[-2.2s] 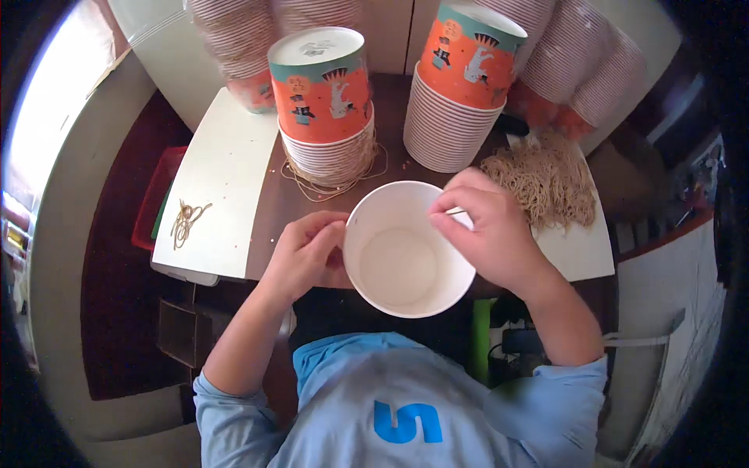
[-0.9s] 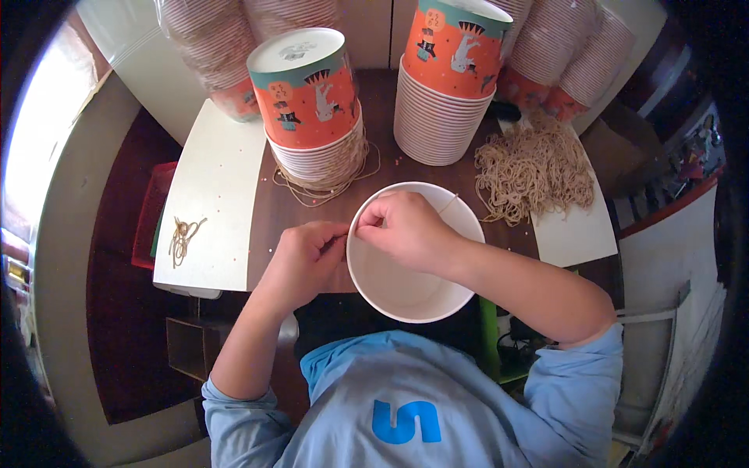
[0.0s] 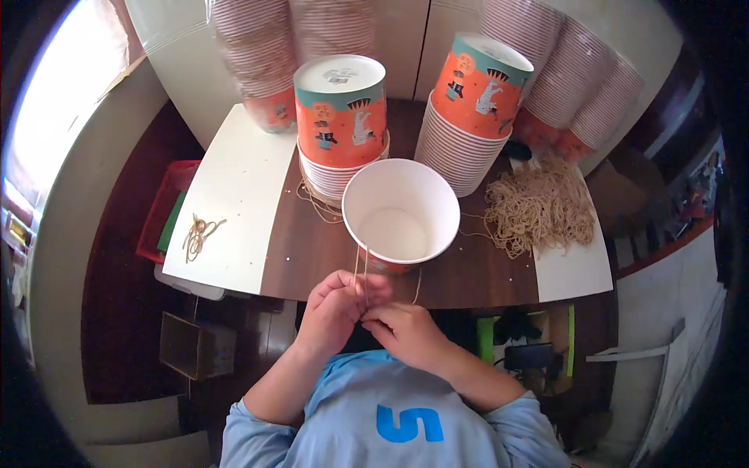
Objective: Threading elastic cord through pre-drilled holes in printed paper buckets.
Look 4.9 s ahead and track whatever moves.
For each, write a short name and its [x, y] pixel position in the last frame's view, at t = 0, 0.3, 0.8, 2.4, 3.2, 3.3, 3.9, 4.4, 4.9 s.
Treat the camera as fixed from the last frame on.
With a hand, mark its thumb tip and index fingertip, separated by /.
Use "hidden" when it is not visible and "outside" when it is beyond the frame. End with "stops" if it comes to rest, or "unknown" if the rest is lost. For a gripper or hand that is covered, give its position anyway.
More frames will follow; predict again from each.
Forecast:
orange printed paper bucket with white interior: [400, 214] [391, 219] [390, 218] [355, 214] stops
tan elastic cord: [362, 271] [363, 281] [359, 272] [348, 278] [341, 279] stops
left hand: [353, 291]/[358, 293] [362, 305]/[360, 300] [352, 281]/[357, 268] [348, 288]/[350, 286] [339, 284]/[344, 284] [339, 285]/[342, 286] [347, 290]/[339, 280] [343, 291]/[339, 280] [332, 287]/[329, 283]
right hand: [371, 328]/[370, 320] [368, 298]/[371, 292] [370, 294]/[369, 286] [373, 270]/[365, 256] [354, 282]/[351, 275] [352, 285]/[346, 279] [356, 274]/[345, 277] [354, 273]/[343, 275] [354, 272]/[345, 270]

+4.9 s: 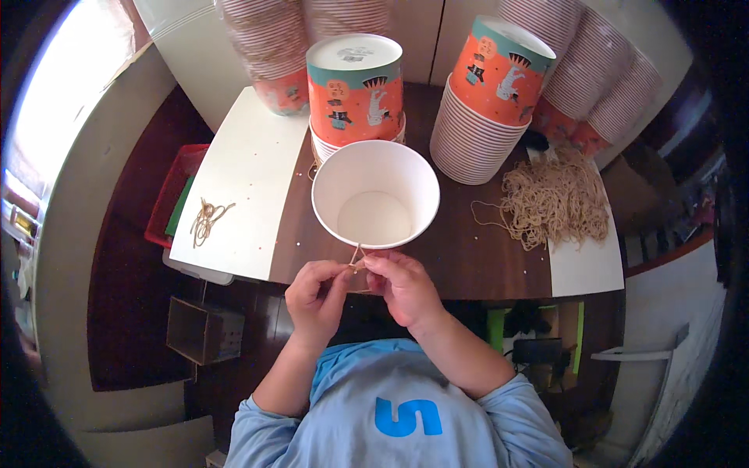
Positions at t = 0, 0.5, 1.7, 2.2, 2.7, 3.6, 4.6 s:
orange printed paper bucket with white interior: [374, 197] [366, 196] [346, 240] [373, 235] [451, 225] [454, 221] [458, 227]
tan elastic cord: [356, 266] [362, 259] [386, 319] [389, 318] [399, 264] [413, 280] [494, 237]
left hand: [347, 274]/[344, 269] [342, 262]/[342, 260] [379, 329]/[385, 327] [351, 353]/[362, 355] [298, 273]/[301, 291] [383, 291]/[392, 303] [405, 213]/[400, 192]
right hand: [370, 259]/[360, 256] [380, 262]/[383, 255] [380, 312]/[380, 294] [427, 280]/[422, 271] [500, 240]/[496, 184] [430, 281]/[430, 257] [480, 192]/[483, 190]

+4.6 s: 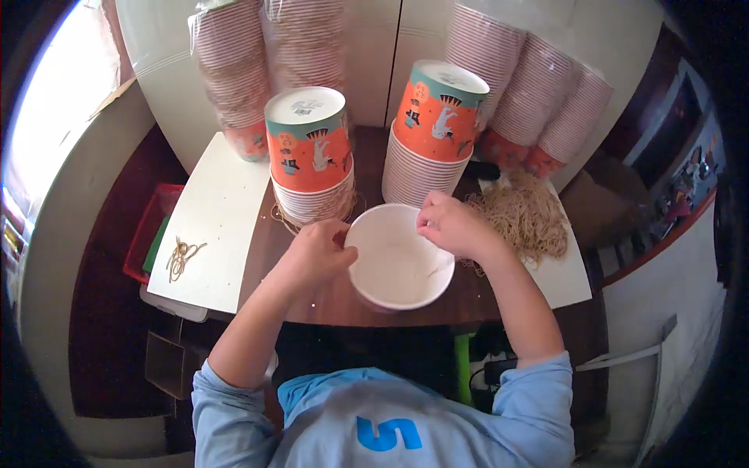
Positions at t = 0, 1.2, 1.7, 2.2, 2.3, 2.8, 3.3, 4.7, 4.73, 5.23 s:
orange printed paper bucket with white interior: [399, 257] [375, 304] [375, 314] [370, 299] [371, 299] [375, 300] [373, 304] [397, 278] [398, 276] [413, 253]
tan elastic cord: [439, 264] [403, 314] [403, 317] [396, 318] [399, 320] [410, 321] [409, 324] [420, 270] [423, 267] [402, 274]
left hand: [350, 248]/[347, 230] [324, 272]/[342, 251] [325, 269]/[345, 254] [320, 278]/[334, 258] [320, 277]/[334, 256] [328, 264]/[339, 253] [326, 264]/[338, 250] [353, 271]/[346, 257] [351, 271]/[347, 260] [342, 279]/[339, 266]
right hand: [422, 225]/[424, 223] [423, 274]/[424, 270] [424, 279]/[427, 276] [425, 283]/[427, 281] [427, 282]/[429, 280] [435, 285]/[439, 283] [437, 286]/[440, 285] [424, 248]/[427, 244] [423, 245]/[425, 242] [385, 249]/[385, 243]

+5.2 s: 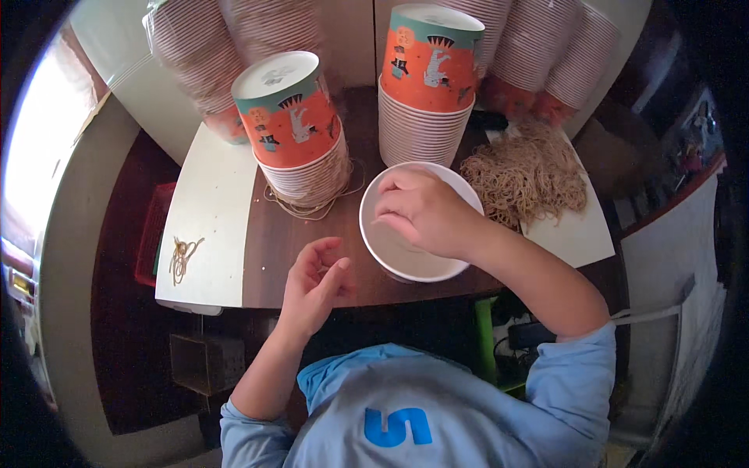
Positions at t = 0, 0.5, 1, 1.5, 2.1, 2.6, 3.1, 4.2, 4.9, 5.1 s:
orange printed paper bucket with white interior: [420, 223] [419, 214] [420, 215] [430, 217] [418, 279] [421, 263] [421, 250] [388, 221] [352, 224] [351, 224]
tan elastic cord: [410, 248] [409, 238] [399, 234] [412, 244] [374, 305] [369, 232] [372, 266] [364, 278] [344, 276] [341, 266]
left hand: [344, 260]/[341, 244] [348, 208]/[353, 200] [361, 190]/[366, 183] [368, 226]/[374, 213] [336, 312]/[337, 314] [338, 267]/[345, 266] [369, 277]/[378, 273] [361, 296]/[357, 291] [351, 306]/[343, 302] [348, 304]/[341, 299]
right hand: [388, 221]/[387, 214] [388, 193]/[391, 193] [385, 186]/[387, 186] [384, 219]/[385, 219] [430, 284]/[418, 276] [371, 194]/[361, 191] [359, 243]/[350, 235] [390, 295]/[388, 286] [371, 287]/[354, 291] [372, 287]/[356, 291]

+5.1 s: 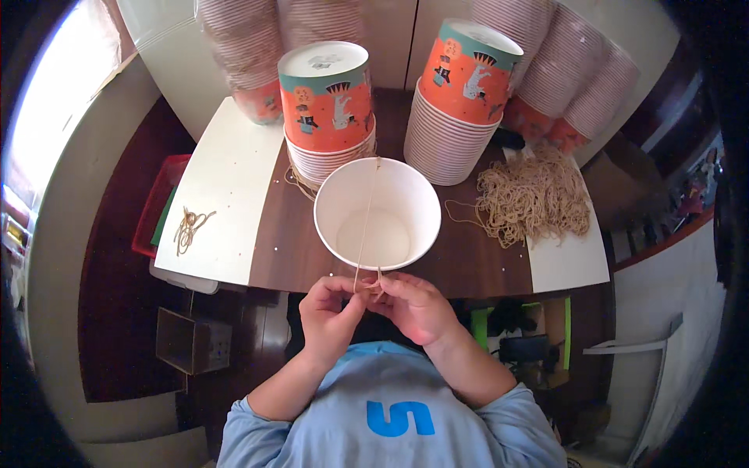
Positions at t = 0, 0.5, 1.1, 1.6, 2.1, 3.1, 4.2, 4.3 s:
tan elastic cord: [360, 254] [373, 250] [364, 249] [360, 252] [366, 261] [362, 249] [362, 277] [358, 277]
left hand: [363, 292]/[356, 286] [377, 300]/[372, 291] [357, 286]/[356, 281] [363, 285]/[360, 280] [381, 292]/[377, 275] [368, 284]/[366, 288] [352, 289]/[349, 295] [346, 286]/[344, 292]
right hand: [388, 278]/[371, 280] [388, 274]/[378, 275] [393, 275]/[383, 272] [394, 289]/[398, 275] [389, 288]/[389, 283] [400, 280]/[402, 278] [375, 296]/[378, 292] [378, 293]/[381, 289]

